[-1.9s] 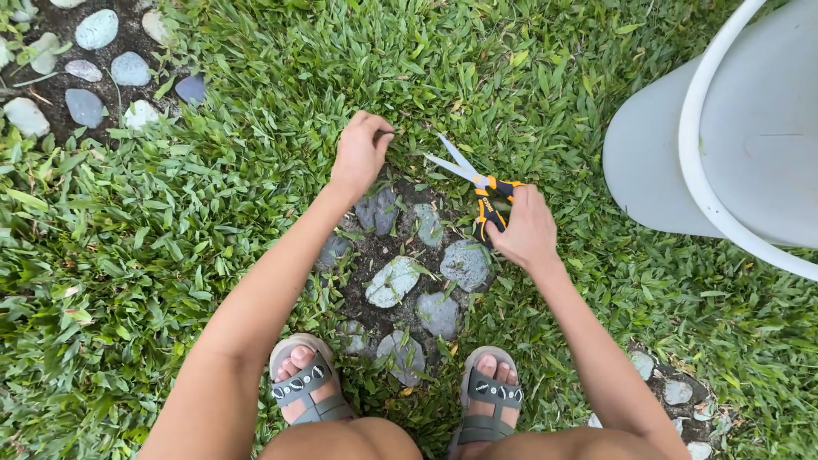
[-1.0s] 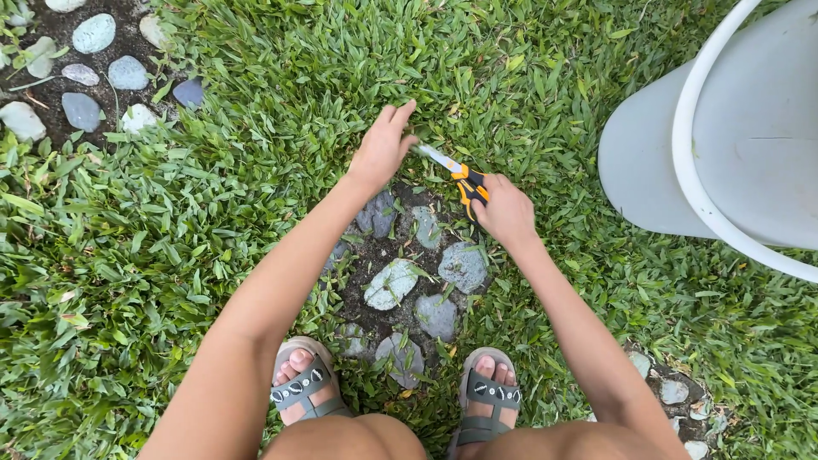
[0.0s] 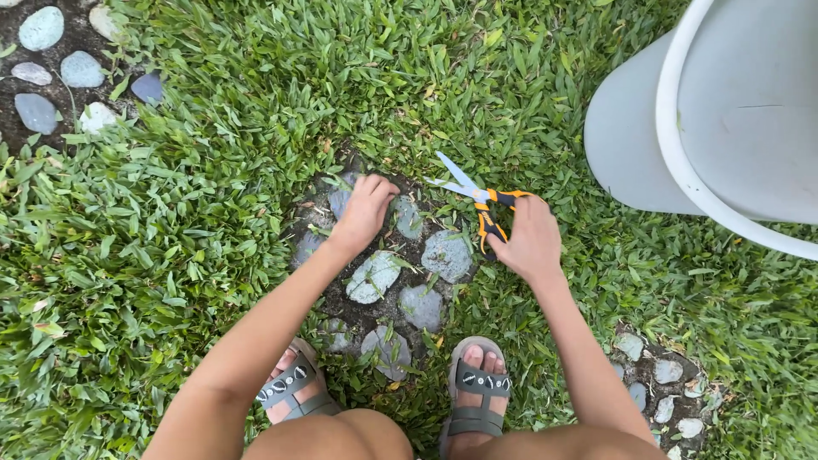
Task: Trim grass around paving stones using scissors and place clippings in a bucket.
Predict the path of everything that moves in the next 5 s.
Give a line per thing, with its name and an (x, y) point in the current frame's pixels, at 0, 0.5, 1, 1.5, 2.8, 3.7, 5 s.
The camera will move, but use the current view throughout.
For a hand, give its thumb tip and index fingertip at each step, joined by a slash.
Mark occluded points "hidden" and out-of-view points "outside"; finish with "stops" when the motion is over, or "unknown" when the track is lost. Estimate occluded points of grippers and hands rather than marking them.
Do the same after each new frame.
orange and black scissors: (483, 198) (480, 178) (508, 194) (529, 239) (542, 250) (541, 265) (684, 190)
left hand: (389, 199)/(395, 191) (394, 207)/(395, 189) (410, 231)/(426, 219) (380, 197)/(377, 172) (413, 210)/(394, 168) (480, 298)/(492, 249) (617, 37)/(609, 15)
right hand: (493, 232)/(522, 200) (500, 208)/(515, 177) (515, 227)/(526, 211) (527, 274)/(552, 252) (548, 288)/(568, 266) (549, 302)/(567, 279) (690, 243)/(642, 238)

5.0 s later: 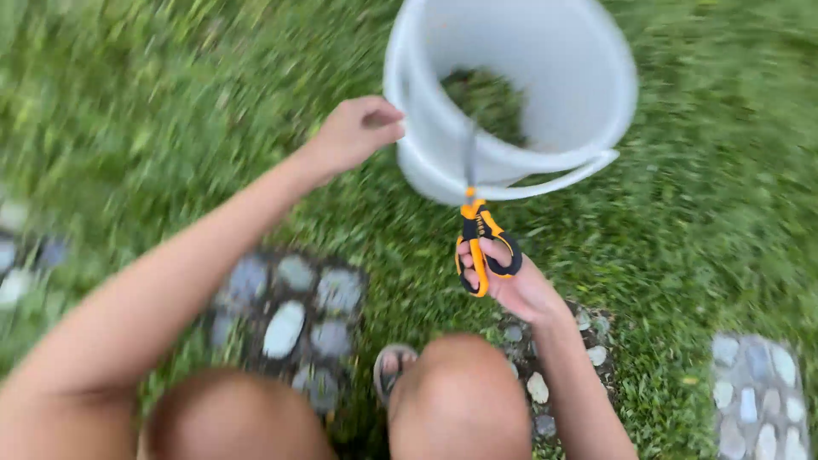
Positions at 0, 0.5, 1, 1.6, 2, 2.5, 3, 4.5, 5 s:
orange and black scissors: (473, 211) (372, 303) (263, 232) (251, 250) (245, 253) (237, 265) (227, 275) (214, 279) (216, 260)
left hand: (401, 126)/(399, 113) (246, 338)/(213, 299) (226, 329)/(215, 308) (207, 342)/(208, 319) (221, 343)/(207, 323) (210, 361)/(209, 345) (212, 363)/(211, 349) (192, 361)/(190, 349) (184, 362)/(184, 351)
right hand: (485, 244)/(465, 250) (401, 314)/(403, 298) (290, 225)/(296, 210) (265, 238)/(280, 222) (255, 243)/(273, 215) (247, 256)/(262, 229) (238, 266)/(250, 235) (237, 260)/(234, 245) (246, 245)/(217, 230)

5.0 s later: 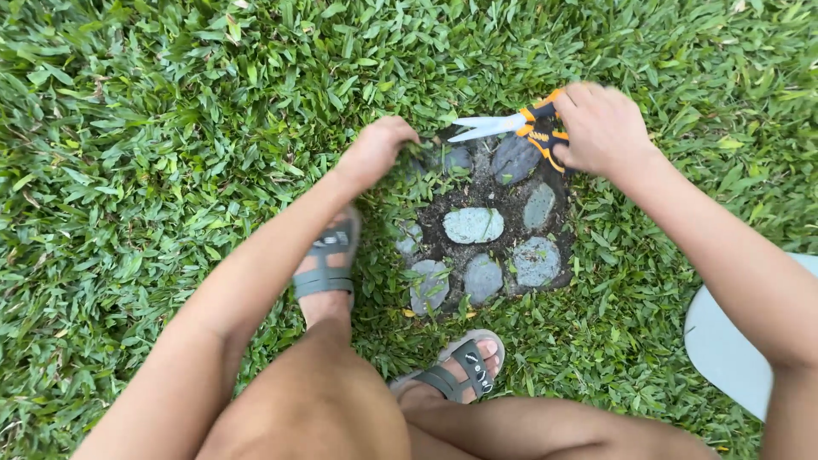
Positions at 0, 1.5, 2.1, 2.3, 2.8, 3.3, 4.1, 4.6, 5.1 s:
orange and black scissors: (527, 123) (453, 152) (484, 175) (482, 182) (471, 156) (461, 127) (466, 136) (440, 134) (454, 141)
left hand: (406, 145)/(416, 140) (373, 185)/(392, 178) (380, 192)/(390, 177) (368, 191)/(375, 186) (360, 190)/(383, 167) (361, 193)/(381, 169) (366, 191)/(382, 173) (363, 194)/(378, 182) (358, 197)/(379, 182)
right hand: (559, 144)/(568, 109) (473, 171)/(500, 157) (493, 212)/(517, 200) (492, 219)/(515, 201) (494, 177)/(511, 165) (477, 144)/(504, 134) (489, 157)/(516, 141) (460, 154)/(494, 131) (491, 154)/(494, 141)

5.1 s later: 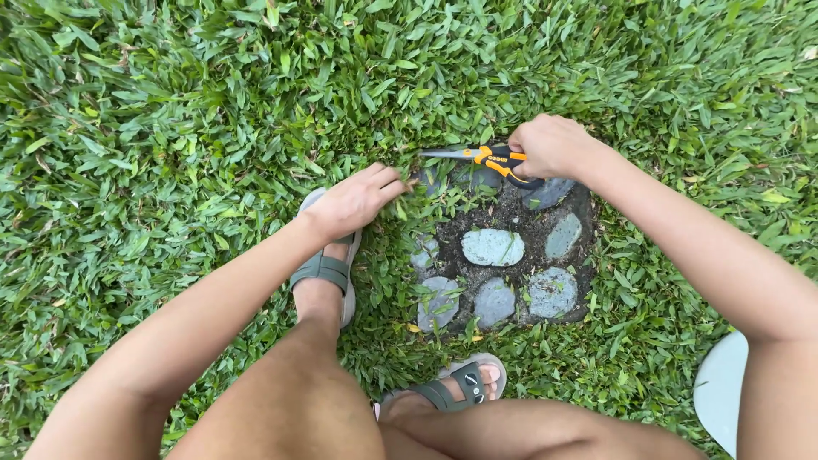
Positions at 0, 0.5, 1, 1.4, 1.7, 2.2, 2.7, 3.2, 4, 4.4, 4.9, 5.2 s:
orange and black scissors: (484, 155) (545, 173) (549, 232) (525, 261) (437, 294) (413, 321) (364, 271) (358, 272) (359, 247) (353, 247) (355, 242) (350, 228)
bunch of grass clippings: hidden (447, 233) (437, 252) (410, 218) (374, 185) (415, 213) (413, 202) (406, 170) (361, 191) (364, 185) (347, 182) (364, 167)
left hand: (380, 199)/(403, 187) (439, 242)/(452, 202) (422, 237)/(459, 213) (397, 217)/(417, 204) (362, 184)/(369, 175) (393, 206)/(427, 196) (398, 200)/(423, 204) (415, 170)/(421, 162) (354, 181)/(368, 181) (358, 178)/(369, 183) (350, 170)/(362, 175) (354, 155)/(368, 167)
right hand: (520, 174)/(526, 161) (547, 220)/(576, 206) (549, 276)/(575, 257) (519, 301)/(539, 297) (429, 331)/(443, 332) (397, 360)/(432, 332) (336, 299)/(377, 301) (345, 305)/(363, 305) (342, 280)/(375, 278) (344, 280)/(359, 284) (339, 273)/(367, 272) (336, 257)/(354, 267)

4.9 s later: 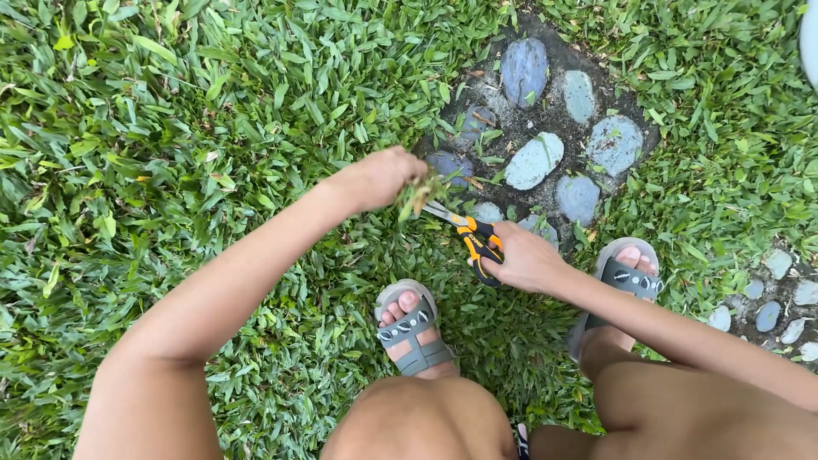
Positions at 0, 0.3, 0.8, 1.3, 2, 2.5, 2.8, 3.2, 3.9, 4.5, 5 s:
orange and black scissors: (467, 226) (454, 220) (489, 248) (509, 246) (455, 193) (513, 231) (489, 222) (441, 198) (428, 205) (510, 243) (476, 229)
bunch of grass clippings: (421, 194) (420, 171) (424, 188) (394, 163) (427, 206) (417, 186) (379, 170) (332, 163) (325, 155) (429, 203) (419, 213)
left hand: (413, 184)/(424, 178) (405, 171)/(422, 168) (408, 188)/(431, 169) (390, 161)/(401, 150) (417, 184)/(431, 170) (393, 175)/(405, 153) (372, 165)/(375, 153) (351, 162)/(350, 149) (351, 155)/(350, 144) (406, 204)/(426, 168) (407, 204)/(422, 192)
right hand: (481, 259)/(497, 237) (466, 250)/(485, 243) (500, 281)/(523, 278) (514, 288)/(534, 258) (474, 219)/(484, 196) (524, 267)/(538, 244) (502, 259)/(516, 232) (455, 232)/(472, 213) (447, 235)/(457, 229) (524, 278)/(540, 252) (494, 262)/(509, 237)

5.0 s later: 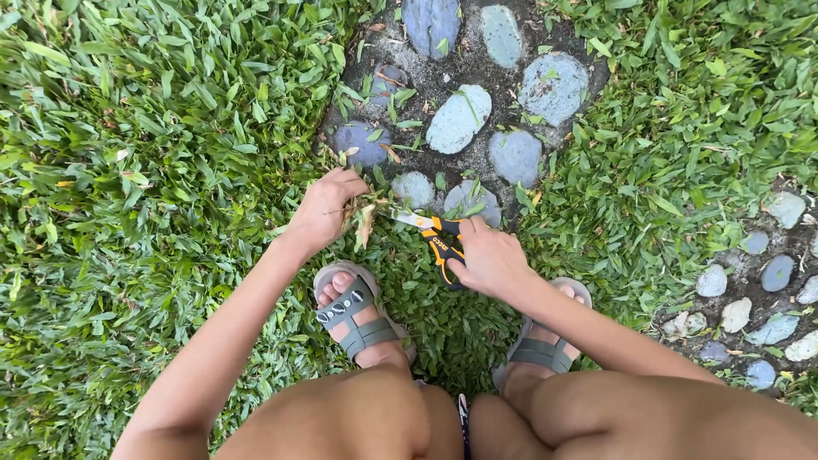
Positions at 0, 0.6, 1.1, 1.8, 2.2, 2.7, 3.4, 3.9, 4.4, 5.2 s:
orange and black scissors: (432, 227) (442, 224) (415, 215) (404, 225) (397, 221) (377, 220) (367, 212) (366, 213) (396, 222) (480, 244)
bunch of grass clippings: (364, 217) (317, 190) (356, 208) (314, 177) (312, 179) (272, 183) (257, 188) (284, 178) (286, 182) (357, 189)
left hand: (351, 209)/(365, 195) (323, 199)/(328, 186) (330, 199)/(352, 179) (315, 188)/(317, 173) (311, 196)/(311, 174) (296, 177)/(293, 156) (282, 181)/(279, 159) (292, 186)/(291, 167) (300, 187)/(300, 163) (344, 180)/(344, 147)
right hand: (451, 263)/(468, 234) (463, 255)/(477, 229) (436, 249)/(453, 222) (422, 259)/(445, 236) (410, 257)/(438, 239) (396, 254)/(415, 242) (381, 245)/(410, 239) (386, 243)/(406, 240) (418, 248)/(434, 248) (472, 275)/(486, 285)

